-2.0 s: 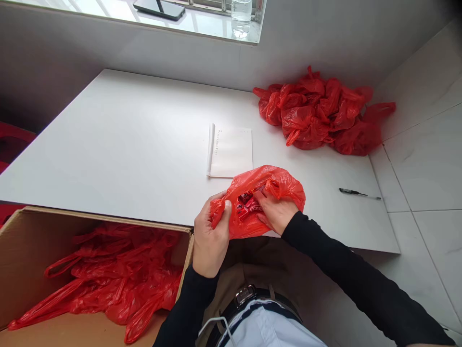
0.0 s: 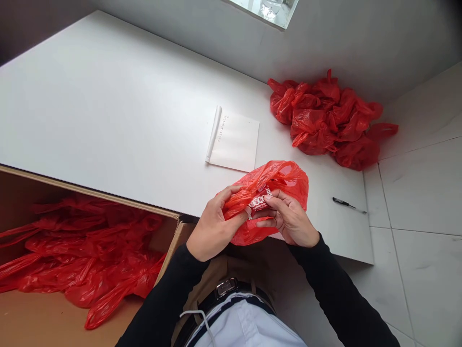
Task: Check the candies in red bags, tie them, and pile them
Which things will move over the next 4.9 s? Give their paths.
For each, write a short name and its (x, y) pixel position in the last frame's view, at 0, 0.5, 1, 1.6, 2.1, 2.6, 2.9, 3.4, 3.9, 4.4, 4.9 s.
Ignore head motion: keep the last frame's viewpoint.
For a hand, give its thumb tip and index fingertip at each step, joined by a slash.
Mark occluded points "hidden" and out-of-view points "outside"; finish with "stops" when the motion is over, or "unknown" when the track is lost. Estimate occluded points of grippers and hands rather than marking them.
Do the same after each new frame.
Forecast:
red plastic bag of candies: (269, 198) (270, 195) (270, 195) (268, 195) (268, 197) (269, 195) (269, 195) (264, 196) (256, 199) (256, 195) (265, 194)
dark red candy packet with checkered ends: (259, 202) (261, 204) (260, 204) (257, 204) (266, 204) (288, 203) (288, 203) (264, 208) hidden hidden hidden
left hand: (254, 209)/(250, 193) (255, 207)/(251, 191) (254, 206)/(251, 191) (251, 207)/(249, 192) (251, 199)/(249, 198) (254, 198)/(248, 205) (254, 198)/(250, 203) (248, 197)/(247, 187) (242, 190)/(239, 185) (240, 189)/(237, 186) (249, 197)/(245, 185)
right hand: (264, 196)/(268, 202) (267, 196)/(274, 202) (266, 197)/(271, 202) (267, 197)/(265, 204) (273, 194)/(268, 198) (272, 200)/(277, 208) (277, 200)/(275, 208) (271, 204)/(267, 200) (254, 197)/(252, 183) (252, 189)/(250, 183) (265, 196)/(255, 191)

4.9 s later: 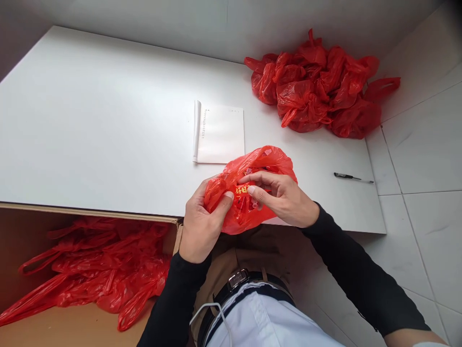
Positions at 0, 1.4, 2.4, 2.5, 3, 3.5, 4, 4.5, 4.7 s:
red plastic bag of candies: (250, 187) (251, 188) (249, 188) (251, 189) (255, 188) (255, 190) (258, 189) stops
small red candy with gold lettering: (243, 191) (248, 188) (265, 189) (263, 195) (245, 193) (248, 193) (248, 196) (252, 200) (253, 198)
left hand: (233, 193)/(229, 181) (231, 193)/(231, 187) (229, 190)/(228, 188) (241, 197)/(234, 181) (236, 194)/(233, 191) (239, 197)/(236, 191) (247, 204)/(239, 186) (249, 209)/(242, 189) (248, 208)/(241, 188)
right hand: (249, 189)/(240, 185) (252, 185)/(249, 183) (255, 182)/(253, 185) (250, 184)/(249, 186) (253, 194)/(253, 199) (255, 198)/(251, 187) (253, 206)/(248, 193) (263, 201)/(254, 201) (260, 205)/(254, 199)

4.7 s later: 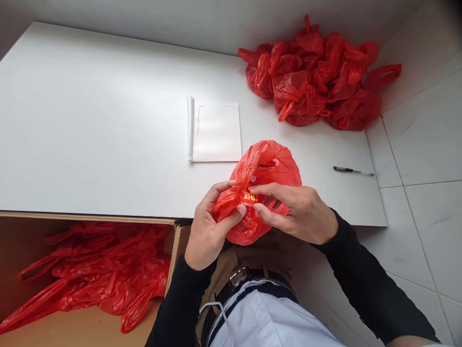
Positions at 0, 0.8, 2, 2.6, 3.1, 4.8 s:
red plastic bag of candies: (258, 188) (244, 193) (235, 198) (236, 197) (232, 198) hidden
left hand: (245, 208)/(237, 187) (225, 205)/(216, 183) (208, 206)/(199, 188) (208, 204)/(199, 185) (202, 209)/(189, 186) unknown
right hand: (258, 205)/(251, 198) (261, 188)/(253, 186) (248, 206)/(243, 191) (253, 200)/(246, 188) (261, 191)/(257, 172) unknown

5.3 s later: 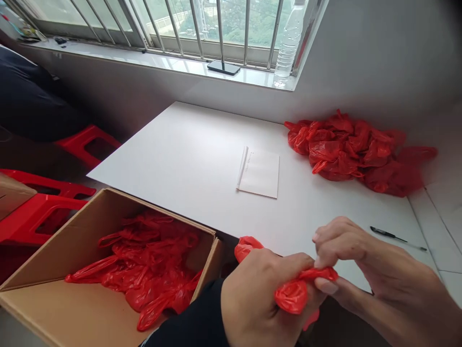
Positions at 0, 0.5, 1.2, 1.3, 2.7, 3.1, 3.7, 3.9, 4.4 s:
red plastic bag of candies: (282, 280) (270, 277) (273, 264) (282, 256) hidden hidden hidden hidden hidden
red plastic bag of candies: (331, 159) (331, 159) (331, 159) (331, 159) (331, 159) (332, 146) (336, 167) (316, 204) (302, 206)
left hand: (329, 284)/(325, 300) (327, 329)/(342, 322) (269, 250)/(294, 215) (255, 248)/(275, 210) unknown

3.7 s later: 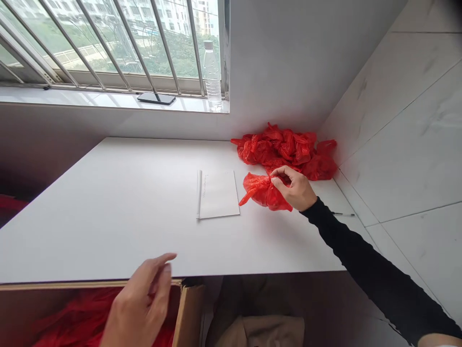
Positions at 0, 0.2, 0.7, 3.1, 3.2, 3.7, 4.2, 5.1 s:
red plastic bag of candies: (267, 191) (256, 235) (251, 239) (257, 236) (254, 236) (243, 236) (247, 238) (248, 235)
right hand: (274, 179)/(272, 178) (262, 217)/(259, 217) (267, 230)/(264, 222) (247, 234)/(247, 235) (253, 234)/(251, 230) (254, 232)/(250, 226) (257, 232)/(255, 235) (254, 239)/(249, 234)

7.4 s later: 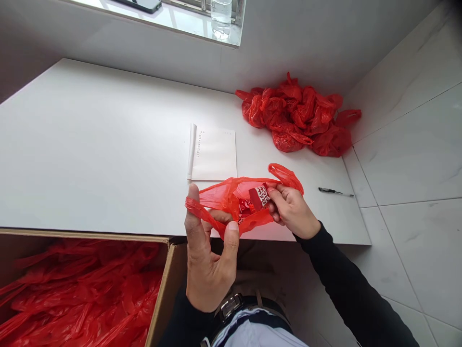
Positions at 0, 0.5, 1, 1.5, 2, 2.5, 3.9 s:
red plastic bag of candies: (240, 203) (244, 209) (246, 204) (248, 198) (244, 197) stops
red floral candy packet with white ends: hidden hidden (247, 197) (248, 201) (248, 205) (248, 206) (283, 203)
left hand: (238, 227)/(194, 191) (240, 237)/(206, 208) (239, 228)/(204, 197) (243, 211)/(216, 180) (231, 205)/(212, 180) stops
right hand: (264, 188)/(265, 198) (255, 214)/(253, 210) (254, 203)/(253, 196) (255, 197)/(248, 197) (259, 203)/(258, 207) (259, 202)/(260, 207) (263, 199)/(261, 208)

